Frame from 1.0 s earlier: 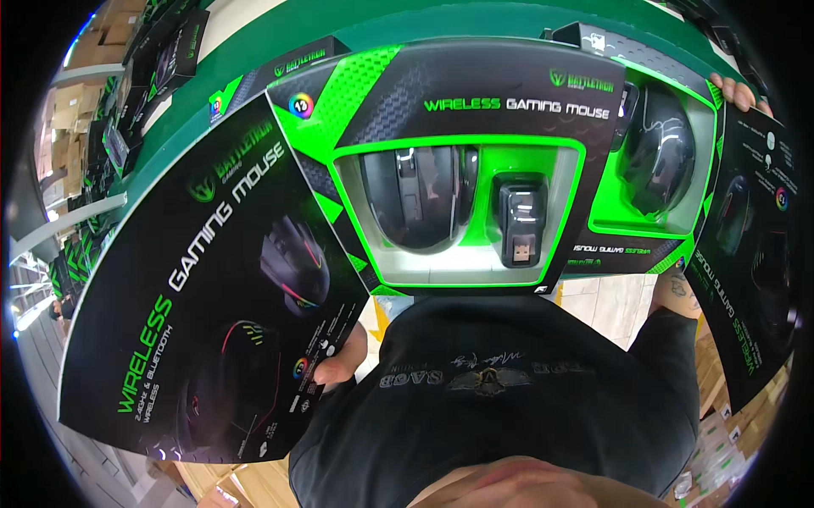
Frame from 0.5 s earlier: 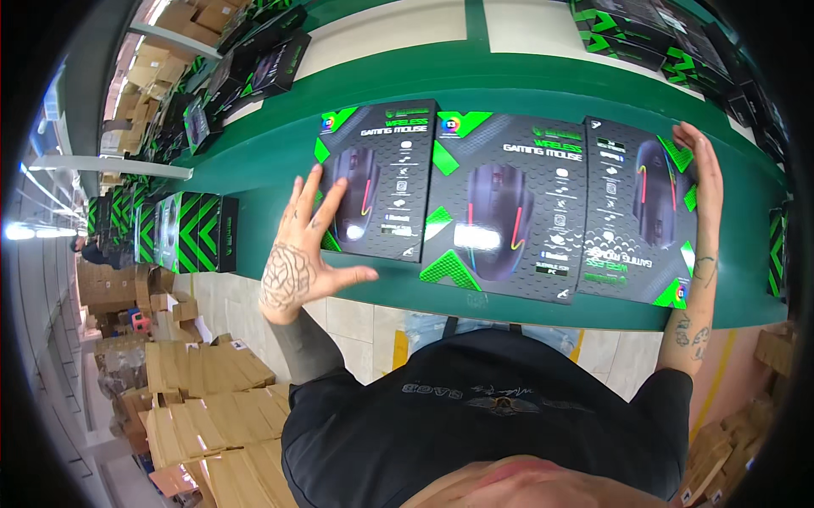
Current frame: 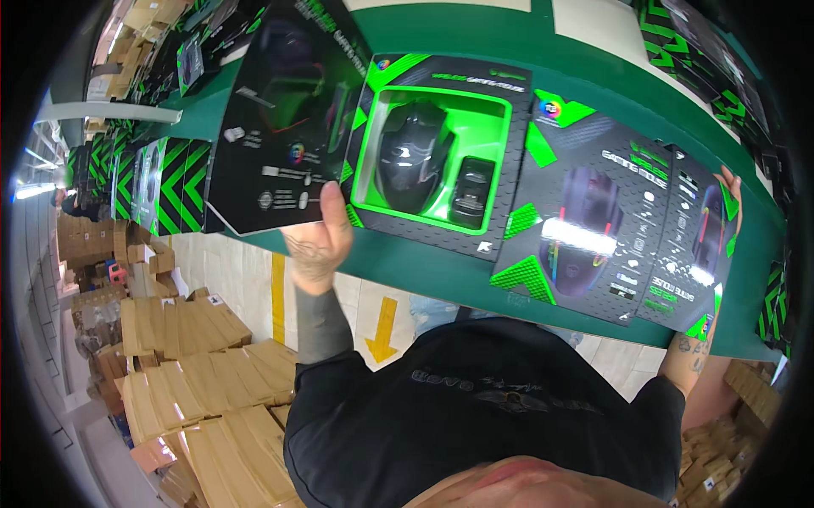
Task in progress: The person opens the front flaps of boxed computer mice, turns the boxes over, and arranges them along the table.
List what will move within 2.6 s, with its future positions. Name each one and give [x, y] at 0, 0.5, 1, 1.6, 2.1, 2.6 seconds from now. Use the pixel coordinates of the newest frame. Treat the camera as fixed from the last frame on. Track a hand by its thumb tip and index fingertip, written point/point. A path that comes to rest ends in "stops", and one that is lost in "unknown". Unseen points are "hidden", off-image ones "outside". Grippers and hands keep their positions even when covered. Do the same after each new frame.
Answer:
black and green gaming mouse box: [435, 159] [457, 167] [416, 163] [419, 157] [336, 150] [406, 149]
black and green gaming mouse box: [584, 213] [584, 213] [582, 233] [545, 190] [561, 172] [522, 172]
black and green gaming mouse box: [693, 244] [705, 243] [686, 280] [668, 226] [727, 240] [639, 202]
left hand: [329, 182]/[326, 168] [362, 220]/[340, 181] [379, 234]/[357, 193] [323, 149]/[307, 122] [251, 178]/[253, 151] [416, 236]/[409, 147]
right hand: [735, 177]/[717, 167] [740, 187]/[731, 177] [651, 343]/[704, 292] [719, 200]/[731, 193] [787, 312]/[771, 259] [691, 212]/[696, 176]

